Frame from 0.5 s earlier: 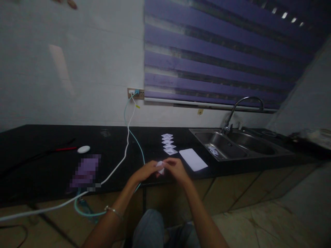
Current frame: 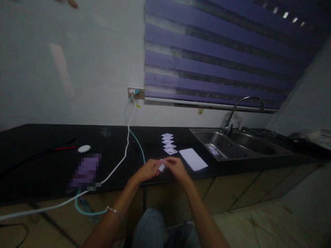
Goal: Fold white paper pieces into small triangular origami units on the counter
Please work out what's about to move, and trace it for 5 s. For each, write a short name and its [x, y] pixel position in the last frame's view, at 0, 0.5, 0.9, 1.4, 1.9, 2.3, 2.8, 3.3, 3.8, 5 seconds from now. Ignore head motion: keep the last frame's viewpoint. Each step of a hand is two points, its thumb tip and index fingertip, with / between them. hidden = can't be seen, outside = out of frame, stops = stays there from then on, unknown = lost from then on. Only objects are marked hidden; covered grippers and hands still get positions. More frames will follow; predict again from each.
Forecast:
small folded white origami piece: [162, 167] [162, 163] [164, 158] [163, 157] [163, 158] [162, 159] [163, 161] [162, 160] [161, 162] [161, 163]
left hand: [163, 162]/[160, 174] [162, 158]/[162, 163] [160, 155]/[162, 155] [158, 154]/[160, 155] [158, 154]/[160, 154] [164, 160]/[164, 163] [163, 160]/[162, 163] [161, 159]/[162, 164] [159, 157]/[161, 161] [162, 159]/[162, 165]
right hand: [164, 162]/[163, 162] [165, 159]/[164, 159] [171, 155]/[169, 155] [169, 157]/[170, 154] [167, 157]/[165, 157] [165, 159]/[165, 159] [165, 159]/[166, 159] [167, 158]/[165, 159] [169, 157]/[165, 160] [166, 163]/[164, 161]

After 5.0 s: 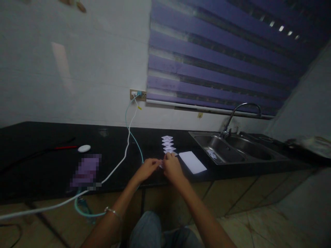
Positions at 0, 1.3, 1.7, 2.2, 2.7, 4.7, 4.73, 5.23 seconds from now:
small folded white origami piece: [161, 165] [171, 160] stops
white paper sheet: [192, 162] [188, 159] [190, 160] [190, 159] [195, 159] [163, 178] [164, 178] [163, 168]
left hand: [162, 161]/[162, 167] [161, 161]/[162, 165] [161, 162]/[162, 165] [161, 162]/[163, 166] [162, 162]/[163, 165] [164, 166]/[163, 173] [165, 167]/[164, 173] [164, 167]/[166, 164]
right hand: [166, 165]/[163, 163] [185, 164]/[188, 161] [192, 161]/[191, 162] [189, 163]/[193, 163] [194, 153]/[198, 160] [169, 169]/[166, 164] [169, 169]/[166, 163] [171, 160]/[168, 164]

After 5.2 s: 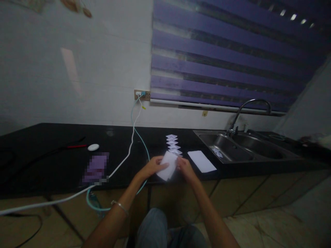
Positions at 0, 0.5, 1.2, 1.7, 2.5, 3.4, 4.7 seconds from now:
left hand: [169, 165]/[170, 162] [170, 167]/[171, 166] [170, 166]/[170, 167] [170, 165]/[169, 166] [169, 163]/[167, 165] [169, 162]/[166, 169] [169, 163]/[165, 170]
right hand: [176, 158]/[173, 163] [173, 162]/[174, 169] [173, 161]/[172, 168] [173, 161]/[173, 169] [170, 166]/[173, 172] [173, 162]/[176, 169] [173, 165]/[178, 172]

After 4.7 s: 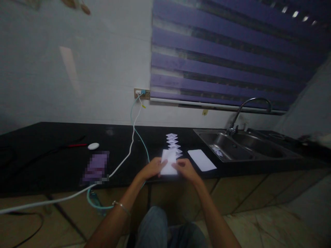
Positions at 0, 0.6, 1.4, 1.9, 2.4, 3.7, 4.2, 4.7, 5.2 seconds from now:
white paper sheet: [169, 162] [169, 162] [166, 164] [167, 164] [169, 160] [169, 164] [169, 165] [170, 169] [169, 167]
left hand: [169, 162]/[166, 169] [166, 157]/[163, 169] [162, 151]/[163, 161] [162, 151]/[163, 160] [164, 160]/[166, 162] [168, 161]/[166, 165] [168, 160]/[166, 166] [169, 163]/[167, 168] [167, 158]/[165, 167]
right hand: [173, 164]/[179, 170] [173, 164]/[179, 170] [171, 166]/[177, 172] [172, 165]/[178, 172] [173, 161]/[172, 165] [173, 164]/[172, 159] [172, 165]/[173, 160] [171, 163]/[170, 166] [173, 162]/[171, 167]

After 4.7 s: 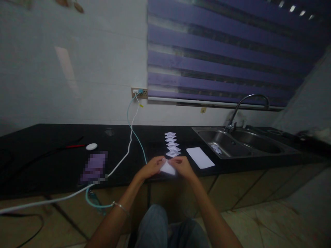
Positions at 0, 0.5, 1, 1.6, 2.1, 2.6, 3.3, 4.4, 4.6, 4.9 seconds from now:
white paper sheet: [168, 167] [168, 165] [169, 161] [167, 164] [166, 163] [164, 164] [169, 157] [168, 162] [168, 159] [168, 155]
left hand: [167, 161]/[165, 167] [165, 156]/[163, 165] [165, 157]/[163, 167] [166, 156]/[162, 164] [166, 156]/[167, 163] [166, 158]/[167, 161] [166, 159]/[166, 158] stops
right hand: [169, 162]/[169, 164] [171, 160]/[169, 165] [174, 158]/[172, 162] [172, 160]/[174, 159] [162, 167]/[169, 162] [168, 163]/[167, 164] [172, 159]/[170, 158] [174, 159]/[171, 159] [173, 160]/[171, 158] [171, 163]/[169, 159]

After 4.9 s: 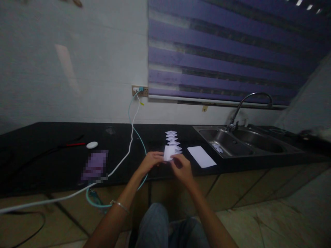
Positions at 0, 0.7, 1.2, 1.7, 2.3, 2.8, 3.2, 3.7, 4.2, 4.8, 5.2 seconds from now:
left hand: [166, 159]/[167, 156] [166, 161]/[164, 159] [166, 158]/[165, 160] [166, 156]/[166, 158] [166, 156]/[167, 162] [166, 155]/[167, 161] [164, 153]/[164, 160] [163, 153]/[161, 159] [164, 155]/[162, 161] [162, 154]/[159, 150] [163, 155]/[164, 157]
right hand: [173, 162]/[171, 158] [171, 163]/[168, 163] [172, 156]/[172, 156] [170, 152]/[170, 153] [171, 152]/[170, 153] [170, 153]/[170, 153] [167, 154]/[172, 147] [170, 151]/[170, 149] [170, 152]/[170, 153] [169, 154]/[165, 154] [168, 154]/[169, 147]

